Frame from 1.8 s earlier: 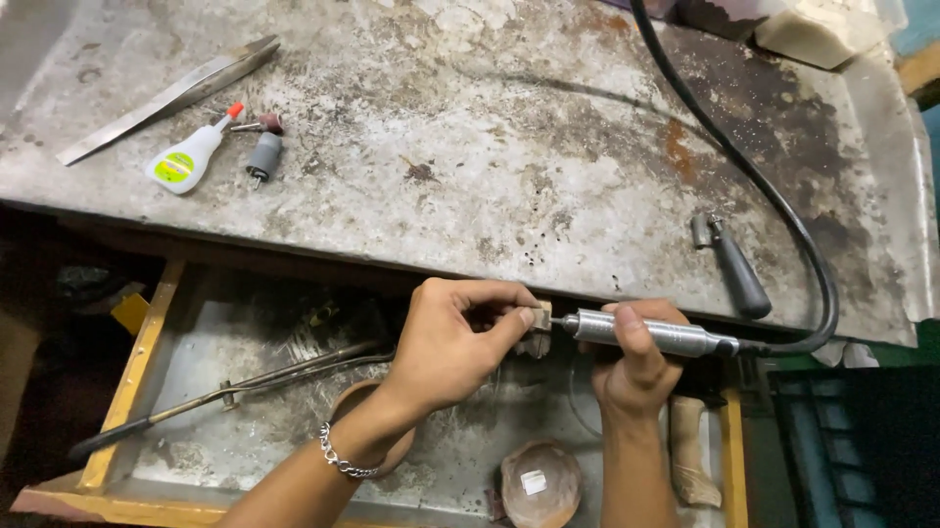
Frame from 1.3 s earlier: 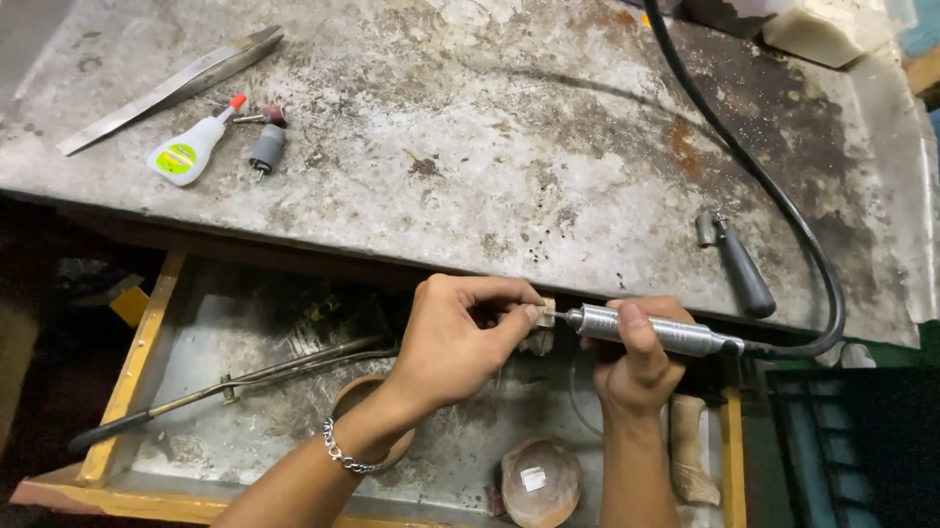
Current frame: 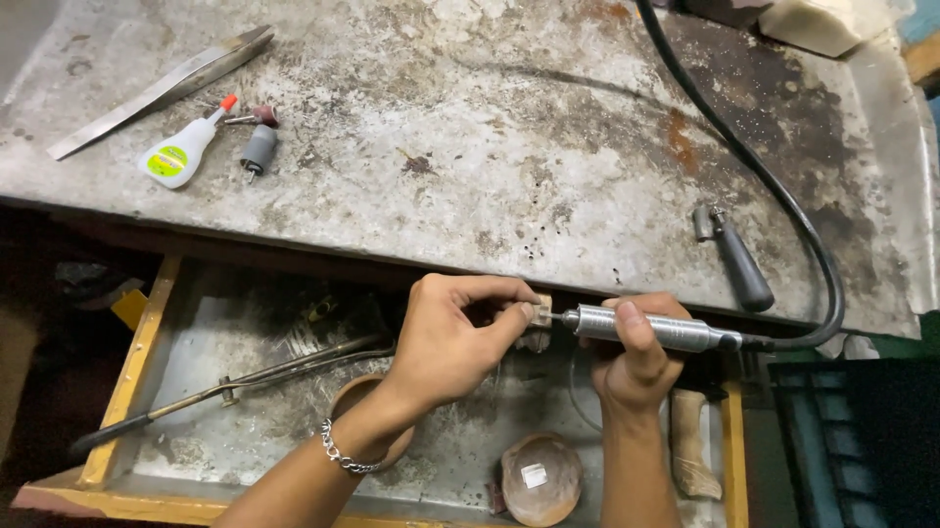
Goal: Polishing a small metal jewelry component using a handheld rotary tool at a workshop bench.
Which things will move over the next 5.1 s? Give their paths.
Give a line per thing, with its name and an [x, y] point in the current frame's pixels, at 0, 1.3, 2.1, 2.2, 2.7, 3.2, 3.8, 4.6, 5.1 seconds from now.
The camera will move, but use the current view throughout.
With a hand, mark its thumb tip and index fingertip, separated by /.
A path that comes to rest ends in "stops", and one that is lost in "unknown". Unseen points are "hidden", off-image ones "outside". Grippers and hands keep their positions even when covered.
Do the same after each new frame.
silver rotary tool handpiece: [649, 329] [672, 325] [657, 321] [660, 320] [660, 319] [658, 320] [662, 319] [675, 313] [827, 389]
left hand: [526, 302]/[540, 302] [534, 302]/[541, 291] [533, 309]/[536, 289] [533, 310]/[536, 295] [533, 308]/[535, 287] [533, 310]/[538, 289] [530, 305]/[535, 287] [527, 302]/[534, 282] [530, 303]/[534, 294]
right hand: [619, 309]/[614, 313] [674, 302]/[638, 303] [659, 298]/[626, 299] [656, 300]/[625, 302] [657, 298]/[625, 297] [657, 301]/[626, 297] [630, 320]/[636, 285] [640, 314]/[643, 279] [785, 392]/[791, 362]

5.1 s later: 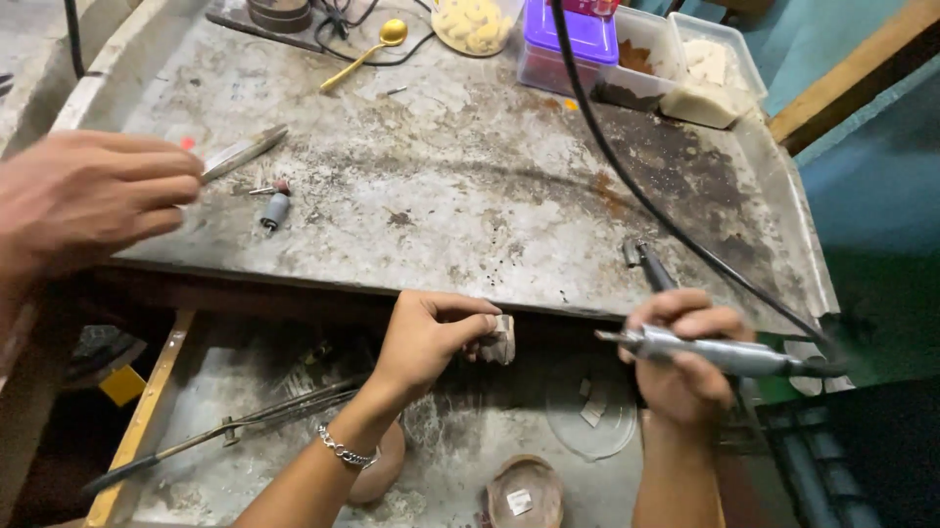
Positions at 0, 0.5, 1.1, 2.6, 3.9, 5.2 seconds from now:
silver rotary tool handpiece: [708, 352] [695, 328] [680, 300] [604, 339] [602, 341] [611, 339]
right hand: [681, 358]/[683, 336] [882, 404]/outside [619, 304]/[652, 291] [573, 337]/[563, 321] [572, 340]/[557, 325] [584, 337]/[571, 323]

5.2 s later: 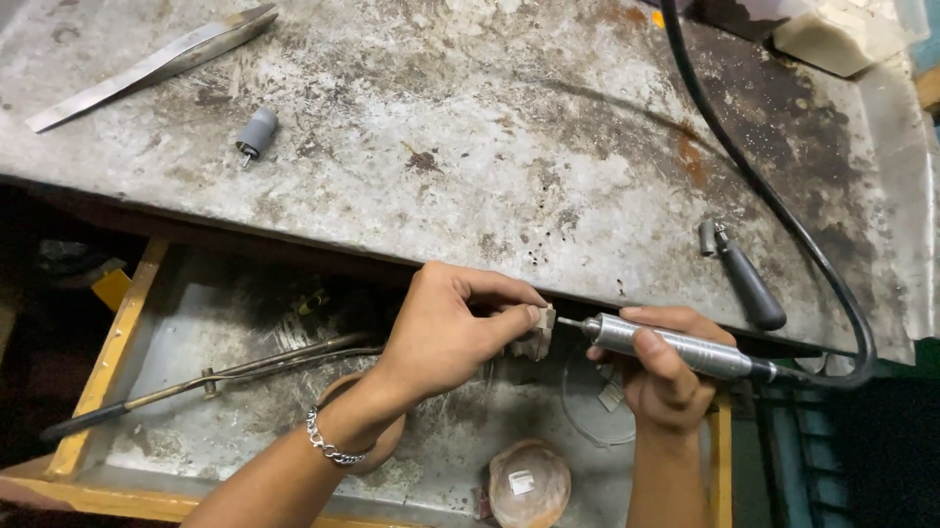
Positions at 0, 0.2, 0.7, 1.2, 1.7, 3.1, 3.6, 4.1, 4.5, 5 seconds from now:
left hand: [541, 310]/[549, 308] [534, 310]/[544, 297] [532, 310]/[544, 297] [531, 311]/[546, 299] [534, 311]/[545, 298] [526, 319]/[532, 305] [523, 314]/[532, 307] [525, 322]/[535, 309] stops
right hand: [638, 340]/[622, 316] [623, 338]/[613, 315] [618, 337]/[609, 315] [638, 334]/[626, 313] [623, 339]/[613, 321] [655, 348]/[638, 325] [638, 345]/[624, 322] stops

